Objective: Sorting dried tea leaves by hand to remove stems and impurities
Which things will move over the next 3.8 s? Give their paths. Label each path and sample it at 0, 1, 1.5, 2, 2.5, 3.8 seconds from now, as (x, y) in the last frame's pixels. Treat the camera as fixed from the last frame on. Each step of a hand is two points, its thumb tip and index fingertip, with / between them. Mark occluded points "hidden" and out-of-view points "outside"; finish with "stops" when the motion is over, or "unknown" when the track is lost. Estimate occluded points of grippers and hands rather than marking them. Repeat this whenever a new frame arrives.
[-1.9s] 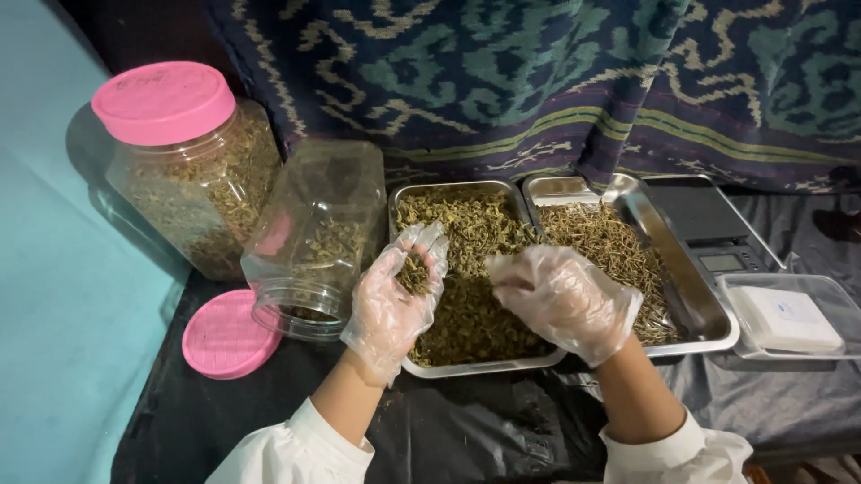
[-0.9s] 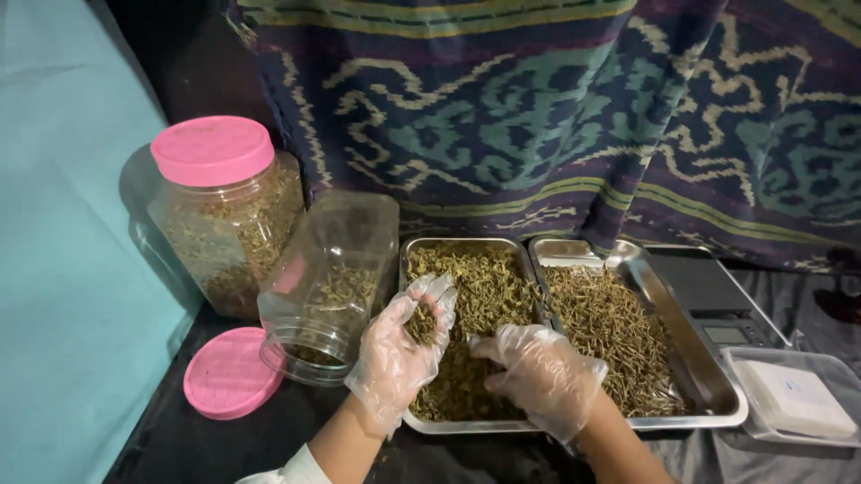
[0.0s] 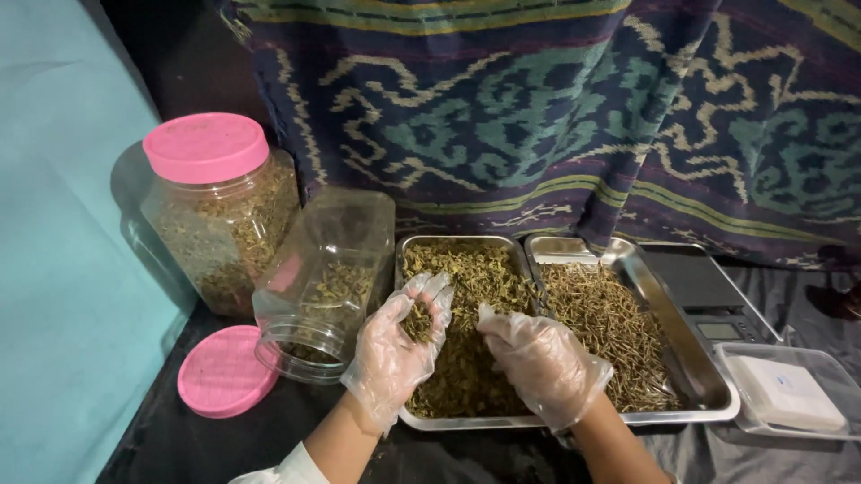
handful of dried tea leaves: (417, 321) (417, 324) (427, 328) (453, 341) (454, 343) (301, 412)
left hand: (408, 299)/(416, 292) (408, 298)/(421, 291) (421, 302)/(443, 286) (444, 310)/(467, 307) (448, 313)/(463, 309) (308, 393)/(307, 362)
right hand: (499, 339)/(484, 338) (461, 357)/(453, 343) (485, 337)/(484, 326) (476, 343)/(470, 344) (506, 341)/(495, 329) (492, 312)/(530, 337)

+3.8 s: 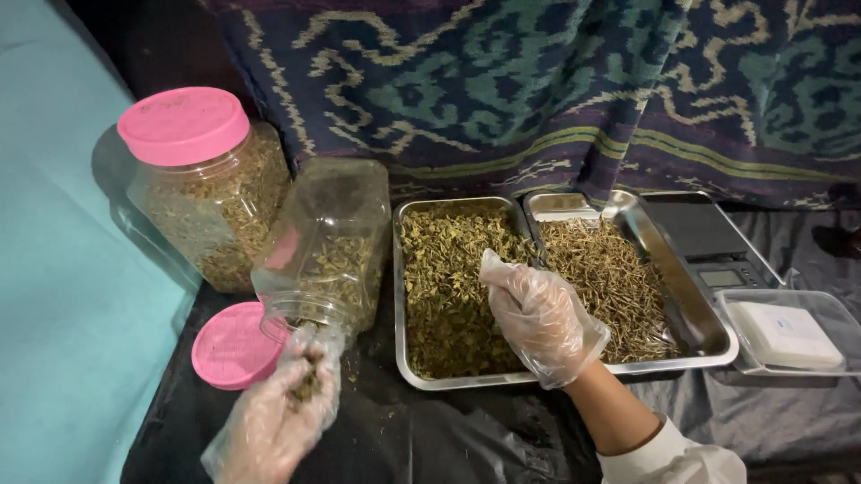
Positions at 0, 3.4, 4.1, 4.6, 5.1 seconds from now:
left hand: (310, 364)/(307, 334) (398, 267)/(432, 233) (430, 281)/(444, 259) stops
right hand: (489, 275)/(528, 299) (488, 292)/(479, 280) (490, 293)/(482, 285) (521, 280)/(511, 271) (565, 257)/(552, 246)

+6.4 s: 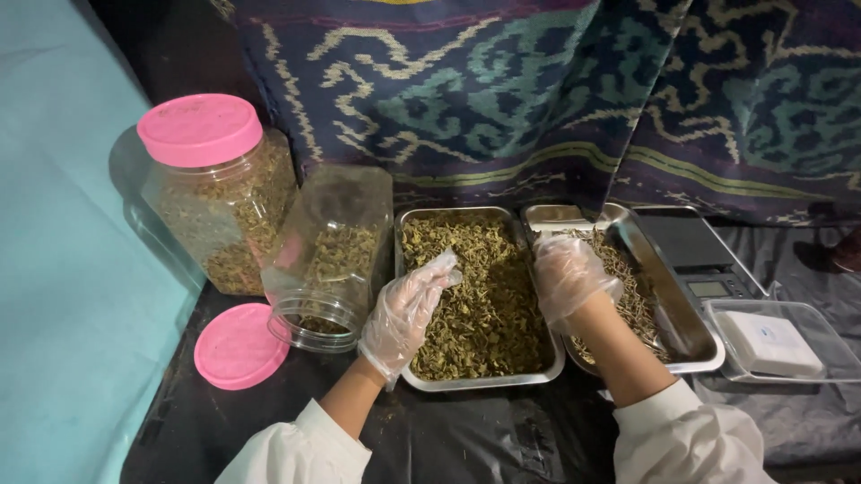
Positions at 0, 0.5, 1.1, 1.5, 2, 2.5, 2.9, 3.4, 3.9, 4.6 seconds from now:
right hand: (516, 255)/(511, 254) (583, 242)/(578, 246) (494, 287)/(485, 292) (487, 293)/(477, 297) (490, 301)/(480, 305) (489, 299)/(478, 301) (491, 299)/(479, 301) (490, 301)/(479, 302) (492, 303)/(480, 302) (489, 290)/(481, 279)

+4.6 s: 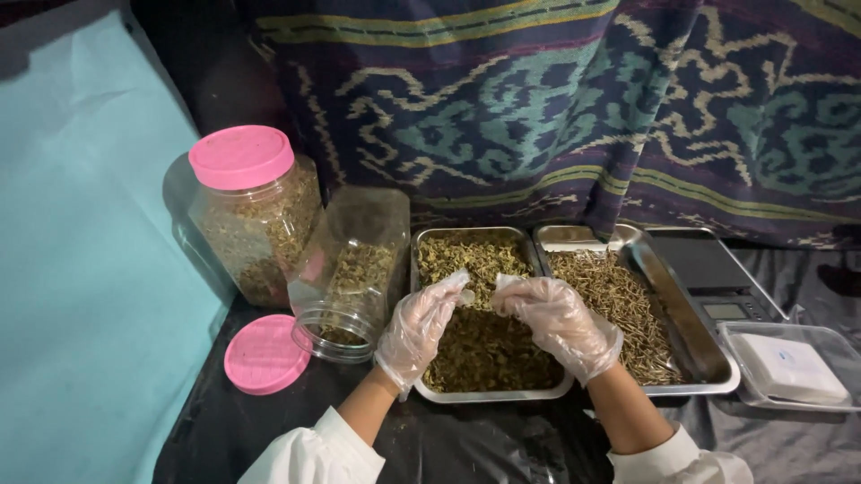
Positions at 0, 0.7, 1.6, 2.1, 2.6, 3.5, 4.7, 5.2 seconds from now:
left hand: (460, 300)/(465, 285) (457, 298)/(466, 287) (460, 311)/(467, 285) (458, 310)/(467, 280) (458, 312)/(467, 282) (467, 310)/(467, 291) (444, 295)/(436, 267) (450, 293)/(438, 263)
right hand: (502, 305)/(494, 295) (521, 301)/(511, 290) (512, 338)/(525, 349) (518, 323)/(515, 331) (510, 335)/(507, 329) (497, 344)/(498, 330) (589, 308)/(593, 308) (546, 330)/(560, 332)

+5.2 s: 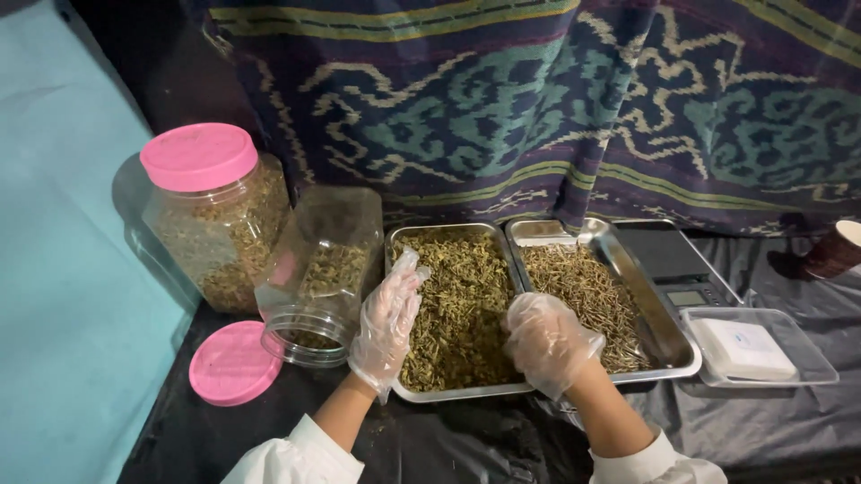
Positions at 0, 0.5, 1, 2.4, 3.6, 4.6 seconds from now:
left hand: (428, 290)/(415, 260) (433, 294)/(414, 264) (434, 302)/(434, 269) (411, 298)/(417, 289) (427, 286)/(455, 277) (391, 278)/(403, 263)
right hand: (523, 323)/(536, 324) (507, 349)/(488, 310) (499, 327)/(489, 301) (489, 292)/(488, 292) (462, 300)/(460, 305) (471, 349)/(441, 313)

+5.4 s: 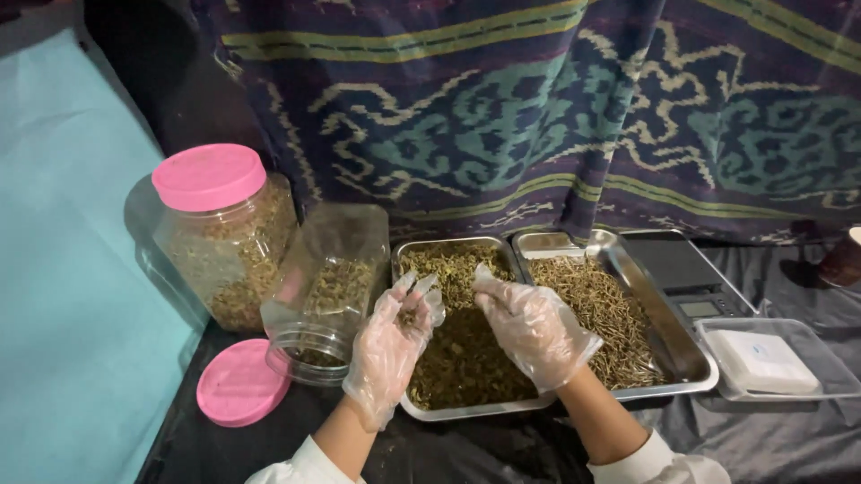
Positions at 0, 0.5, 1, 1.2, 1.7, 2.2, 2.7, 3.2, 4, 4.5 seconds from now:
small bunch of dried tea leaves: (408, 316) (409, 319) (409, 318) (409, 318) (421, 322) (418, 319) (425, 320) (435, 332) (411, 324) (407, 324)
left hand: (393, 297)/(401, 291) (398, 296)/(413, 275) (393, 298)/(403, 293) (391, 300)/(404, 288) (397, 302)/(419, 285) (397, 302)/(416, 287) (401, 301)/(426, 283) (412, 299)/(444, 300) (394, 302)/(405, 292) (389, 302)/(402, 291)
right hand: (502, 290)/(483, 292) (517, 335)/(481, 314) (481, 309)/(458, 321) (477, 319)/(463, 315) (491, 318)/(470, 292) (469, 332)/(461, 331) (486, 311)/(476, 306) (465, 308)/(451, 317) (514, 338)/(484, 311) (464, 315)/(466, 286)

